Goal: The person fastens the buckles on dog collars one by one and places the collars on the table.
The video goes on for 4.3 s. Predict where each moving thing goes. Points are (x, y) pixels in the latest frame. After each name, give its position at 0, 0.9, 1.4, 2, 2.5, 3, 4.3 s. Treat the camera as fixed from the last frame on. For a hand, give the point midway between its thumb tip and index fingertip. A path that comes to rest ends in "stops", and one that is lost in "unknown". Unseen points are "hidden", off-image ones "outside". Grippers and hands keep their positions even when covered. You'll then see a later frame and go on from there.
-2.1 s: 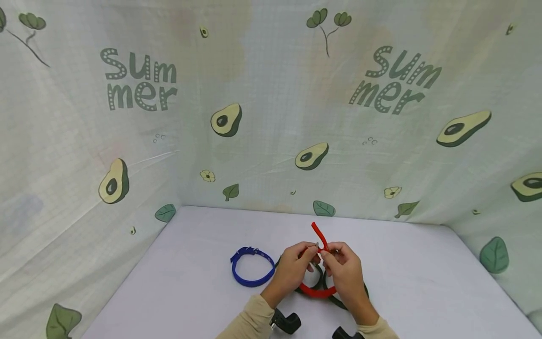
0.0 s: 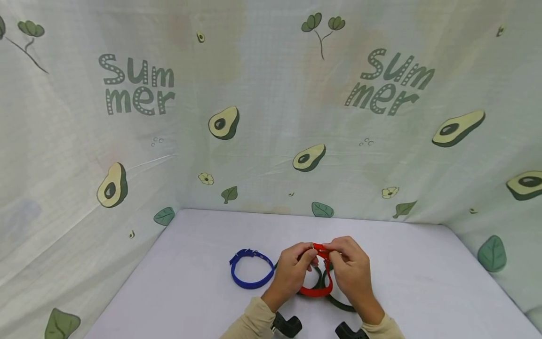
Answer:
left hand: (321, 256) (319, 252) (317, 250) (316, 249) (311, 245) (305, 242) (298, 238)
right hand: (332, 251) (328, 252) (328, 251) (317, 250) stops

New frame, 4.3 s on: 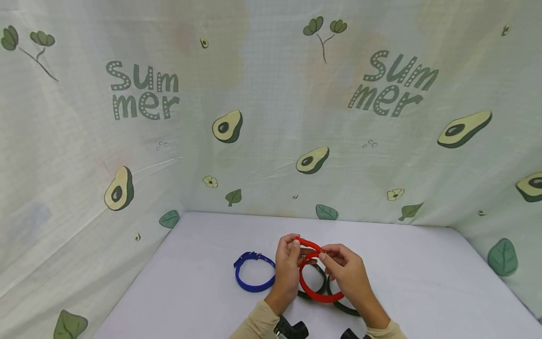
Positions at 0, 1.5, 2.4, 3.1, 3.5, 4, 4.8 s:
left hand: (301, 240) (327, 256) (328, 255) (328, 256) (326, 254) stops
right hand: (323, 255) (336, 250) (336, 250) (334, 250) (331, 250) (328, 250) (327, 252)

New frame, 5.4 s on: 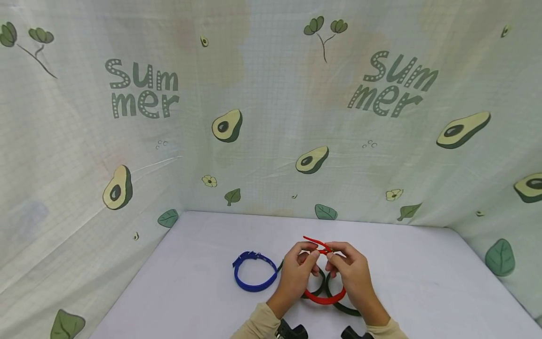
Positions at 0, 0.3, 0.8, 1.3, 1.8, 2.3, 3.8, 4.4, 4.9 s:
red dog collar: (324, 277) (324, 277) (323, 277) (324, 274) (320, 272) (322, 279) (313, 287) stops
left hand: (322, 254) (320, 254) (319, 254) (321, 252) (321, 253) (325, 259) (318, 264) (323, 268) (321, 268)

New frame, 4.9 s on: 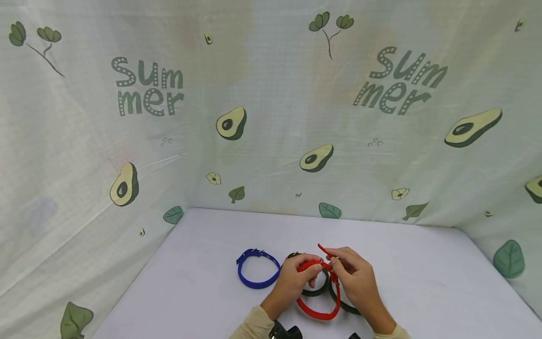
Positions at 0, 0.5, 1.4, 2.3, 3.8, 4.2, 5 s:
left hand: (325, 267) (324, 265) (326, 268) (326, 267) (311, 256) (307, 256) (305, 259)
right hand: (332, 258) (332, 259) (339, 264) (337, 266) (323, 263) (323, 265) (325, 268)

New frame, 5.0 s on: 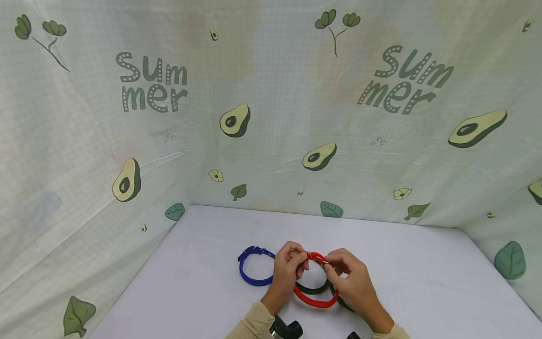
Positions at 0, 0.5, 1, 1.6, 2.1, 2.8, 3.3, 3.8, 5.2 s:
red dog collar: (316, 280) (316, 282) (314, 277) (315, 275) (326, 269) (337, 277) (353, 283) (367, 285) (392, 282)
left hand: (307, 257) (306, 259) (303, 256) (305, 252) (312, 253) (326, 264) (342, 271) (354, 278) (382, 279)
right hand: (327, 266) (327, 267) (326, 266) (331, 263) (343, 258) (354, 263) (371, 267) (384, 273) (416, 276)

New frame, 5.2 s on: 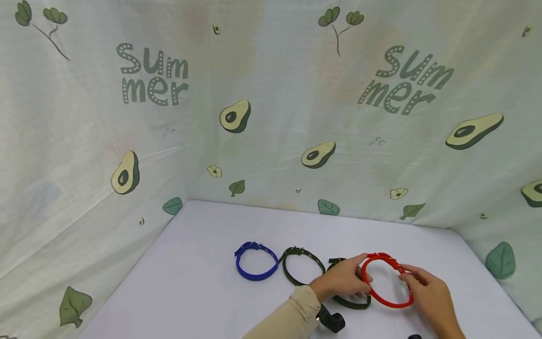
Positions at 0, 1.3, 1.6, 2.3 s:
red dog collar: (387, 280) (396, 287) stops
left hand: (377, 277) (387, 289) (386, 291) (379, 274)
right hand: (411, 275) (418, 280) (418, 280) (420, 283)

